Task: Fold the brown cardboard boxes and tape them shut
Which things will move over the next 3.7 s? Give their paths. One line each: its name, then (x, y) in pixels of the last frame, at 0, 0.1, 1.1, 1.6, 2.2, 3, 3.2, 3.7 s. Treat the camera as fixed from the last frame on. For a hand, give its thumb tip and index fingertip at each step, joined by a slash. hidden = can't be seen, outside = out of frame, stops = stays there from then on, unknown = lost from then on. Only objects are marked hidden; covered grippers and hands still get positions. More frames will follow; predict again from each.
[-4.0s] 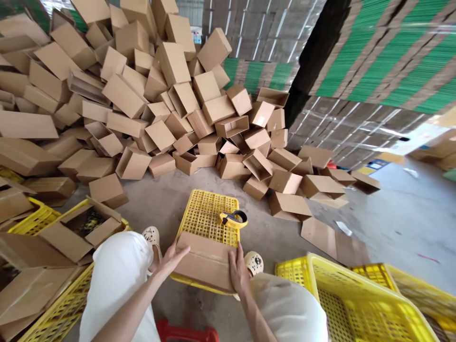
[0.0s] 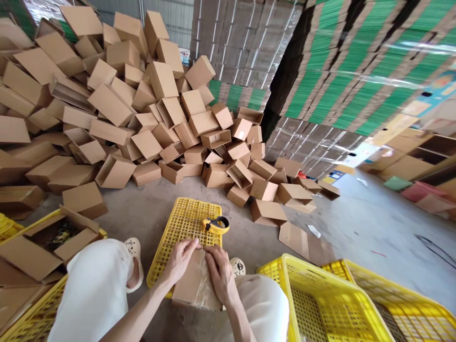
left hand: (197, 238)/(202, 247) (199, 242)/(204, 247) (193, 249)/(195, 252) (193, 258)/(195, 249) (197, 264)/(199, 246) (197, 273)/(202, 247) (194, 300)/(198, 251) (196, 309)/(204, 256)
right hand: (209, 255)/(203, 249) (211, 253)/(205, 248) (211, 253)/(206, 249) (211, 253)/(205, 249) (214, 253)/(208, 248) (218, 254)/(210, 249) (218, 253)/(211, 250) (217, 279)/(220, 252)

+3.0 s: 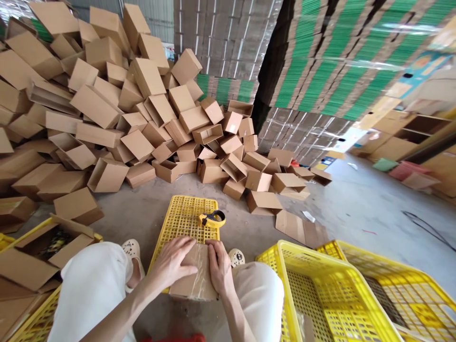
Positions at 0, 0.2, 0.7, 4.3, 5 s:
small taped brown cardboard box: (195, 272) (198, 272) (201, 272) (181, 238) (182, 237)
left hand: (193, 265)/(197, 240) (193, 291)/(193, 244) (195, 299)/(199, 249) unknown
right hand: (212, 245)/(204, 242) (212, 245)/(205, 242) (212, 269)/(215, 243) (188, 265)/(193, 247) (180, 239)/(180, 227)

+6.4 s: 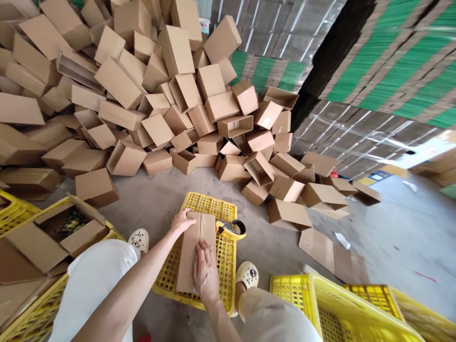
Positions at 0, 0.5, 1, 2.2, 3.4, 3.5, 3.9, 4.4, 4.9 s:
small taped brown cardboard box: (197, 252) (197, 252) (198, 252) (198, 251) (197, 251) (197, 252) (194, 257) (194, 262) (194, 257)
left hand: (194, 220)/(191, 210) (195, 220)/(194, 212) (199, 220)/(195, 219) (199, 219)/(196, 216) (192, 257)/(200, 241) (191, 260)/(200, 244) (189, 268)/(197, 251) (184, 300)/(190, 276) (186, 292)/(186, 267)
right hand: (200, 258)/(194, 242) (201, 258)/(195, 242) (200, 258)/(195, 240) (199, 258)/(195, 241) (205, 231)/(203, 217) (203, 237)/(201, 222) (201, 292)/(199, 269) unknown

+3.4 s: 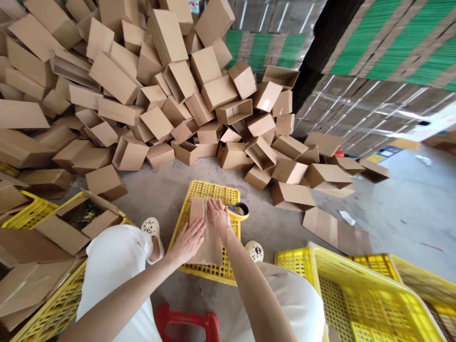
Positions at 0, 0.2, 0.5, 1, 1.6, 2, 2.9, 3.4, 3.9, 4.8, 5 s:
small taped brown cardboard box: (205, 231) (205, 231) (203, 235) (202, 239) (202, 235) (202, 238) (202, 236) (198, 268) (199, 233) (203, 228) (203, 228)
left hand: (201, 235)/(206, 222) (200, 238)/(207, 224) (199, 245)/(205, 230) (196, 270)/(200, 250) (198, 264)/(195, 243) (199, 273)/(207, 256) (195, 269)/(185, 245) (186, 270)/(182, 247) (193, 206)/(199, 206) (201, 201)/(202, 204) (203, 205)/(203, 200)
right hand: (211, 212)/(208, 201) (210, 218)/(206, 205) (211, 264)/(207, 245) unknown

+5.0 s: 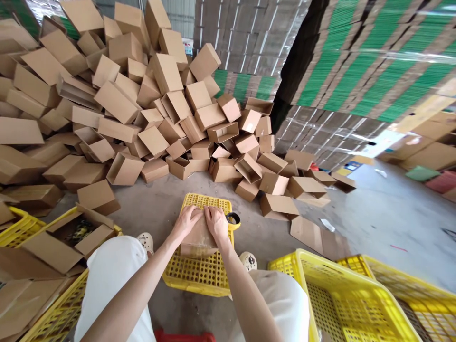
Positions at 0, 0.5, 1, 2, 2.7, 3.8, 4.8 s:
left hand: (200, 213)/(199, 209) (195, 236)/(194, 217) (203, 208)/(201, 210) (200, 217)/(201, 212) (204, 230)/(201, 212) (205, 240)/(203, 211) (204, 234)/(204, 212)

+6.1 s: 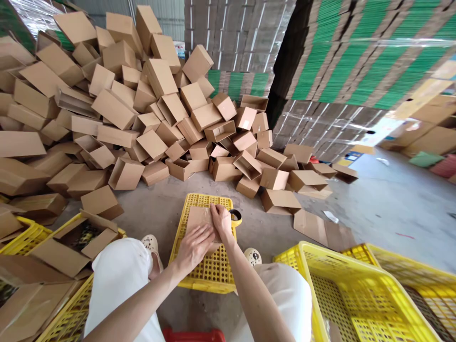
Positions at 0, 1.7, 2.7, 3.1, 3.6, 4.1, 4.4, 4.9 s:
left hand: (209, 241)/(217, 235) (203, 220)/(205, 208) (203, 207)/(202, 211) stops

